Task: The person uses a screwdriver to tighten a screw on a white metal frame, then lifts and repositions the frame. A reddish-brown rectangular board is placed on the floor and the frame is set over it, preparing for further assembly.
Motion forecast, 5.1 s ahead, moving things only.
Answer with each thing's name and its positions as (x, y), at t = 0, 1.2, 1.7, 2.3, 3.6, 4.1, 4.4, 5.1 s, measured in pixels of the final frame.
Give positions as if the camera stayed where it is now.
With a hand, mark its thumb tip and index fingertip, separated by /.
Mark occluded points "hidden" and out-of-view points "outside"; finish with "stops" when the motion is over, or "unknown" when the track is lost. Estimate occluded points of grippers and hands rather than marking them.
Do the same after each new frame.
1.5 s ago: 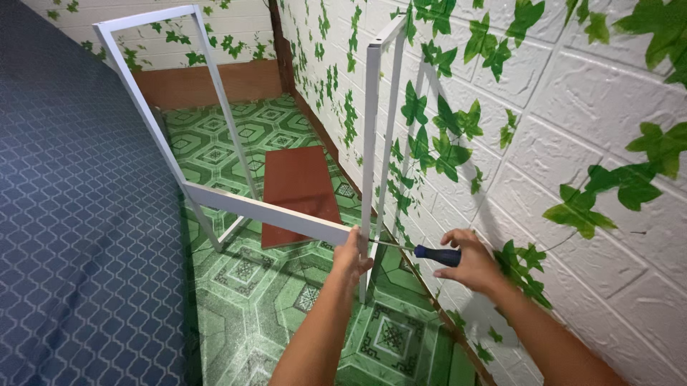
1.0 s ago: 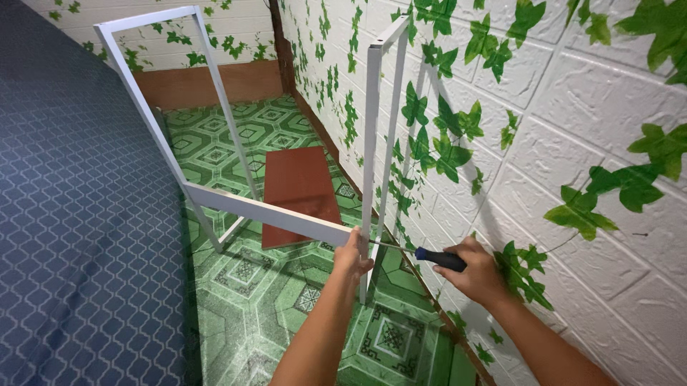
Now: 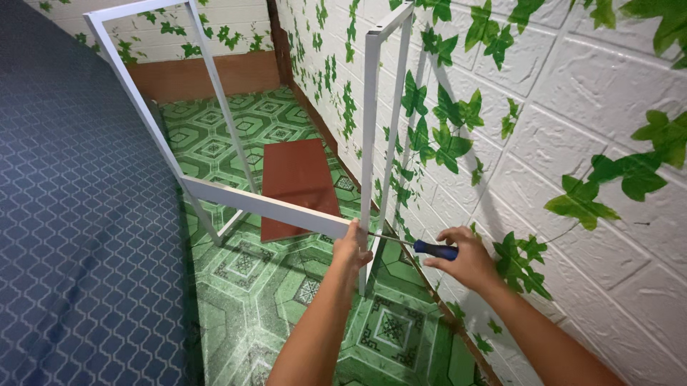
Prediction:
blue and black screwdriver: (420, 247) (421, 250) (426, 255) (409, 263) (386, 281) (399, 263) (412, 247) (422, 223)
small dark screw: hidden hidden hidden hidden hidden hidden (396, 265) (395, 243)
left hand: (354, 220)/(355, 233) (357, 220)/(359, 230) (356, 226)/(360, 234) (382, 284)/(382, 282) (378, 308)/(377, 302) (391, 286)/(388, 265) (391, 267)/(396, 253) (394, 242)/(389, 231)
right hand: (427, 261)/(442, 241) (428, 258)/(436, 262) (433, 259)/(438, 271) (399, 282)/(407, 275) (378, 299)/(386, 296) (390, 283)/(398, 281) (398, 269)/(408, 264) (404, 251)/(414, 241)

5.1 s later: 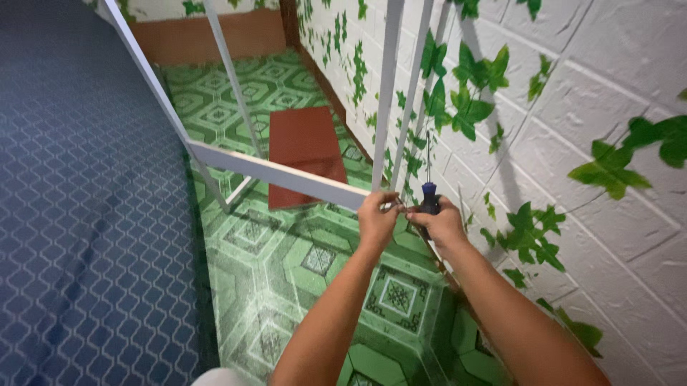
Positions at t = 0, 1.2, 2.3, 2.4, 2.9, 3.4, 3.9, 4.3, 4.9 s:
blue and black screwdriver: (429, 189) (419, 185) (404, 193) (404, 193) (404, 194) (404, 193) (403, 193) (404, 193) (406, 201)
small dark screw: (401, 208) (393, 203) (385, 213) stops
left hand: (400, 206)/(395, 195) (363, 179)/(381, 192) (364, 190)/(376, 194) (367, 190)/(382, 197) (365, 194)/(374, 202) (366, 191)/(377, 202) (367, 190)/(383, 201) (367, 191)/(378, 203) (367, 190)/(385, 203)
right hand: (410, 216)/(420, 206) (399, 209)/(411, 200) (391, 218)/(403, 210) (390, 219)/(404, 210) (388, 220)/(396, 211) (388, 217)/(395, 210) stops

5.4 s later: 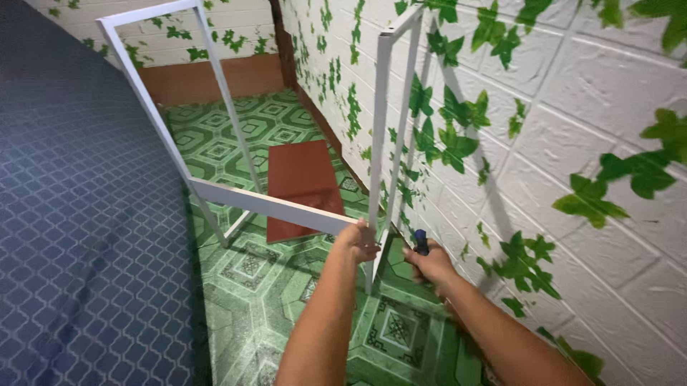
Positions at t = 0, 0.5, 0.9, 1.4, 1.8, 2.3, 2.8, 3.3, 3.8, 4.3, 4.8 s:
blue and black screwdriver: (420, 235) (425, 250) (439, 257) (435, 260) stops
right hand: (404, 250)/(413, 254) (425, 266)/(432, 251) (449, 272)/(450, 258) (447, 273)/(449, 261) (446, 274)/(446, 262) (446, 273)/(445, 259) (445, 273)/(446, 259) (446, 270)/(444, 257) (440, 269)/(437, 251) (450, 267)/(455, 252) (446, 277)/(455, 248)

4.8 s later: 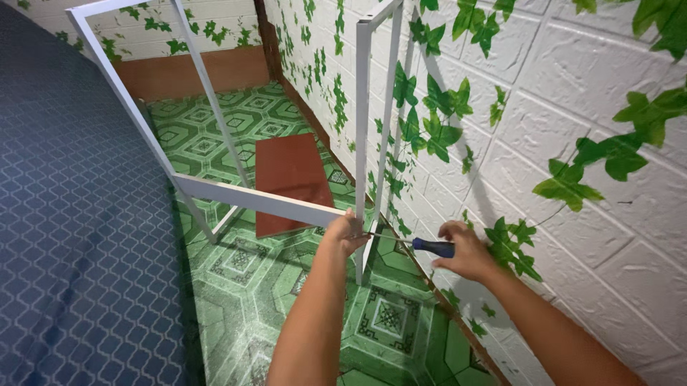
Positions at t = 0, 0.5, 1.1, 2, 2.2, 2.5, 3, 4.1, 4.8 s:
right hand: (431, 265)/(440, 236) (432, 246)/(439, 237) (435, 256)/(444, 234) (430, 262)/(440, 232) (433, 258)/(446, 237) (431, 251)/(440, 238) (426, 259)/(438, 236) (426, 250)/(436, 240) (434, 259)/(443, 242)

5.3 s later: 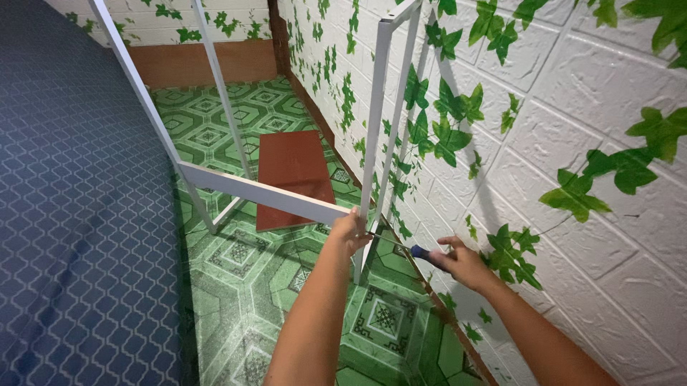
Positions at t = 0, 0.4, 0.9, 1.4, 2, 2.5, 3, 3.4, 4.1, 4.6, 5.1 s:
right hand: (432, 254)/(440, 240) (435, 266)/(449, 246) (438, 252)/(443, 244) (435, 258)/(447, 241) (436, 254)/(439, 246) (436, 258)/(446, 243) (437, 250)/(438, 249) (434, 264)/(442, 240) (433, 250)/(436, 248) (430, 267)/(443, 250) (427, 258)/(429, 265)

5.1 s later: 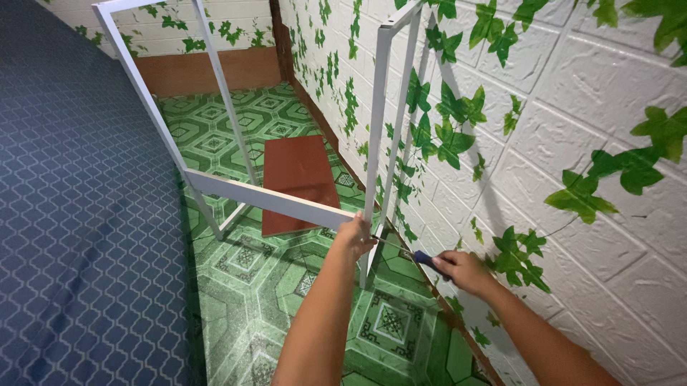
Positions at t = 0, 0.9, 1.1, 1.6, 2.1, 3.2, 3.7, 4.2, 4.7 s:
right hand: (432, 260)/(434, 267) (432, 264)/(438, 255) (434, 260)/(434, 267) (437, 270)/(442, 254) (435, 263)/(443, 249) (431, 262)/(442, 254) (426, 275)/(444, 248) (430, 263)/(445, 248) (432, 259)/(434, 262)

